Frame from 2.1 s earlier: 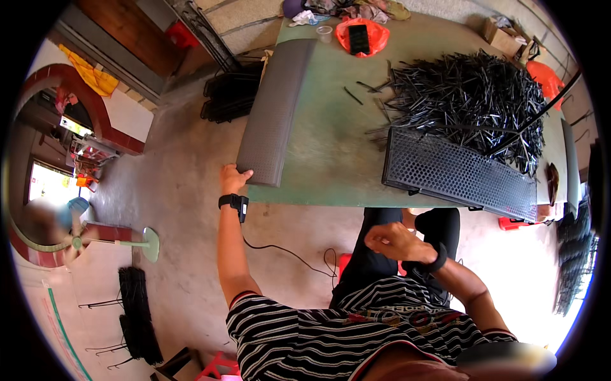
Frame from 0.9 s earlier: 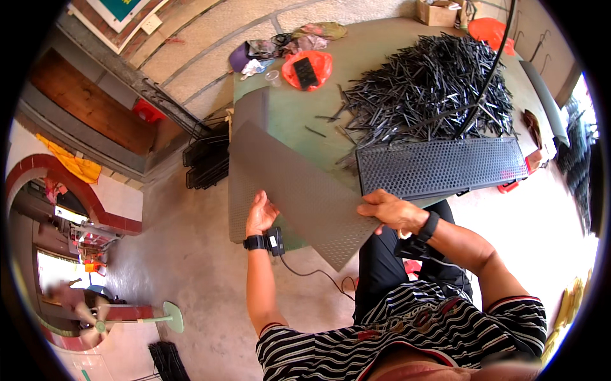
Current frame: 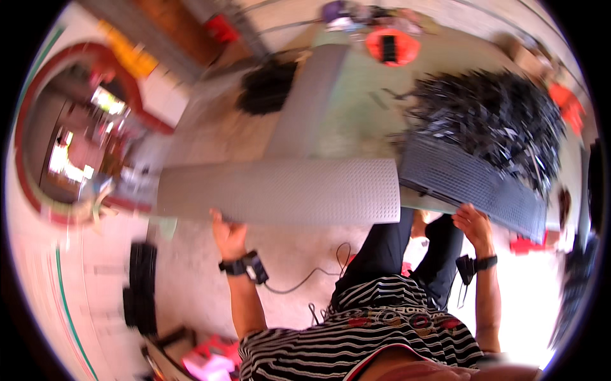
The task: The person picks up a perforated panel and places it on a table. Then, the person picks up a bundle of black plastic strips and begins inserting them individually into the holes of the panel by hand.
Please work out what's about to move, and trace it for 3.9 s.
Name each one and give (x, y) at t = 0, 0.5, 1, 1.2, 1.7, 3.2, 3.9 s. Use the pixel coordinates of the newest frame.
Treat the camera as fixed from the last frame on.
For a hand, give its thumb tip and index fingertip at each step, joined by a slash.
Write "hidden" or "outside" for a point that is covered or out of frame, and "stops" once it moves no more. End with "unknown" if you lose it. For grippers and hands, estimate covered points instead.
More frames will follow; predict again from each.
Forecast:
gray perforated plastic sheet: (272, 191) (262, 202) (291, 194) (312, 191) (341, 194) (368, 199) (339, 202)
black wire rack with perforated panel: (475, 186) (473, 184) (477, 202) (477, 201) (476, 199) (472, 201) (469, 202)
left hand: (228, 212)/(229, 201) (229, 225)/(217, 217) (232, 212)/(236, 204) (257, 199)/(259, 195) (282, 199)/(292, 192) (337, 208)/(353, 199) (274, 217)/(282, 210)
right hand: (471, 202)/(461, 207) (475, 196)/(468, 192) (478, 212)/(472, 214) (480, 213)/(474, 216) (478, 212)/(473, 215) (466, 228)/(466, 222) (447, 235)/(451, 226)

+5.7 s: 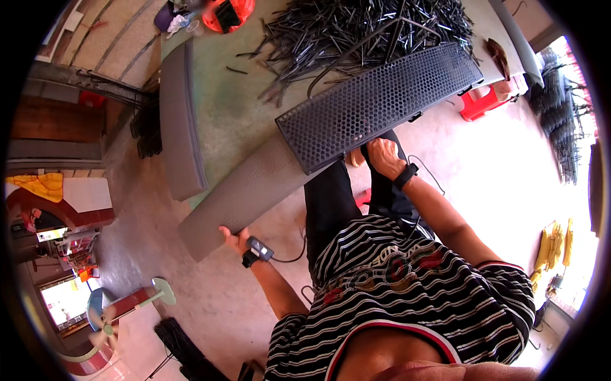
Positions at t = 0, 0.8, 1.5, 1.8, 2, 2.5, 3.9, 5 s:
gray perforated plastic sheet: (267, 179) (259, 183) (259, 178) (268, 172) (267, 169) (269, 163) (271, 170) (274, 170)
left hand: (217, 229)/(219, 217) (216, 227)/(218, 217) (213, 215)/(217, 207) (225, 208)/(229, 198) (230, 203)/(233, 194) (255, 183)/(258, 174) (282, 174)/(291, 162) (236, 182)/(236, 188)
right hand: (372, 146)/(373, 146) (377, 141)/(376, 139) (377, 144)/(377, 142) (381, 148)/(381, 133) (377, 153)/(372, 146) (388, 129)/(382, 127) (411, 128)/(402, 128) (429, 112)/(426, 107)

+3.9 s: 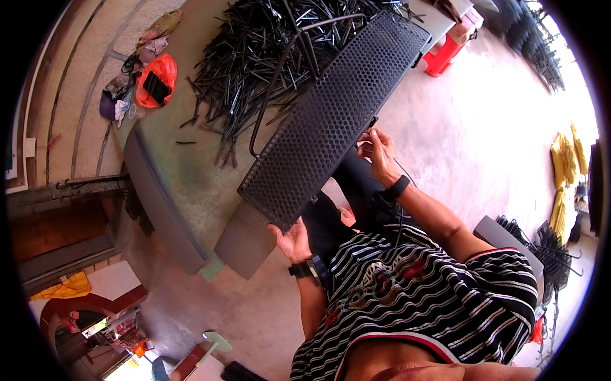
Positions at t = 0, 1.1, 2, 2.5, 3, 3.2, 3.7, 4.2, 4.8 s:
gray perforated plastic sheet: (253, 231) (256, 228) (260, 218) hidden hidden hidden hidden hidden hidden
left hand: (266, 227)/(271, 211) (231, 245)/(236, 247) (247, 220)/(250, 222) (268, 197)/(270, 193) (272, 196)/(278, 199) (256, 201)/(258, 197) (273, 204)/(277, 201) (266, 201)/(271, 200) (267, 202)/(259, 193)
right hand: (373, 131)/(364, 134) (386, 103)/(381, 98) (409, 78)/(402, 79) (420, 66)/(411, 68) (441, 52)/(439, 50) (441, 35)/(443, 26) (426, 35)/(423, 28) stops

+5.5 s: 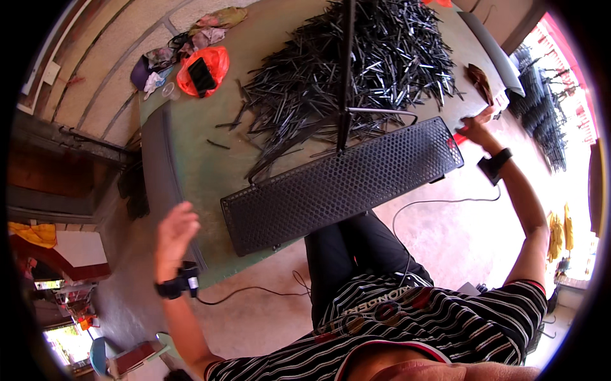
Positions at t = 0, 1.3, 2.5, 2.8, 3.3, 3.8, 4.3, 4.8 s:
bundle of black plastic strips: hidden (272, 104) (279, 100) (278, 99) (279, 108) (277, 105) (276, 111) (284, 101)
left hand: (193, 228)/(186, 210) (293, 143)/(272, 102) (284, 135)/(277, 108) (282, 136)/(275, 107) (278, 138)/(270, 114) (272, 127)/(270, 110) (272, 133)/(272, 114) (278, 128)/(276, 121)
right hand: (453, 126)/(455, 116) (373, 103)/(369, 99) (370, 120)/(375, 115) (371, 101)/(375, 101) (393, 90)/(391, 93) (394, 91)/(392, 93) (387, 97)/(386, 98) (390, 95)/(391, 96)

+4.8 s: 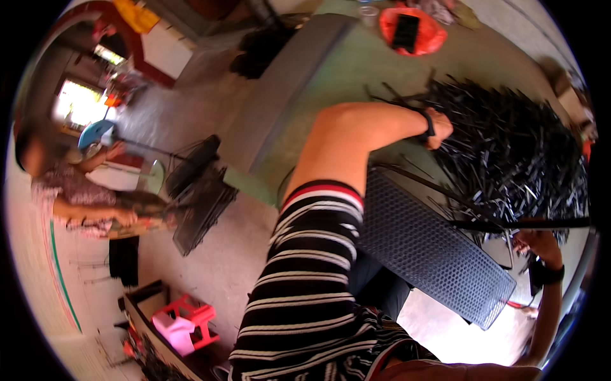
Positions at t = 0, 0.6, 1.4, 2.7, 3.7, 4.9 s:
bundle of black plastic strips: (450, 129) (448, 123) (457, 117) (473, 129) (332, 99) (275, 174)
left hand: (424, 142)/(427, 135) (427, 137)/(431, 135) (438, 124)/(439, 121) (466, 148)/(466, 141) (351, 98)/(352, 94) (284, 171)/(280, 164)
right hand: (519, 231)/(518, 230) (519, 225)/(521, 213) (497, 192)/(495, 187) (493, 105)/(485, 113) (557, 297)/(556, 276) (257, 191)/(286, 160)

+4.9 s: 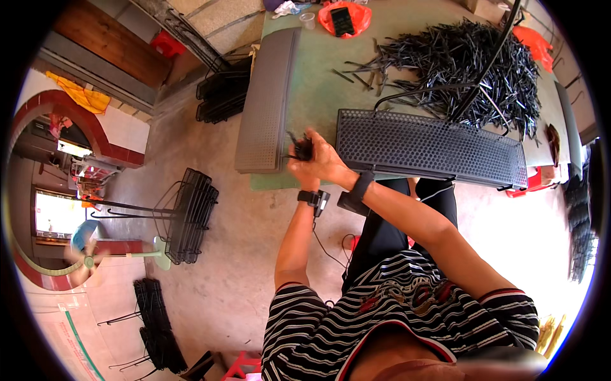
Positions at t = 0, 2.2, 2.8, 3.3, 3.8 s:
bundle of black plastic strips: (303, 150) (331, 181) (362, 199) (379, 200) (391, 204)
single black plastic strip: hidden (338, 156) (372, 169) (400, 179) (410, 200)
left hand: (309, 146)/(302, 143) (340, 188)/(347, 180) (368, 202)/(380, 189) (389, 198)/(394, 189) (400, 200)/(406, 191)
right hand: (294, 167)/(308, 133) (330, 137)/(334, 141) (370, 147)/(374, 158) (411, 169)/(409, 172) (418, 196)/(418, 192)

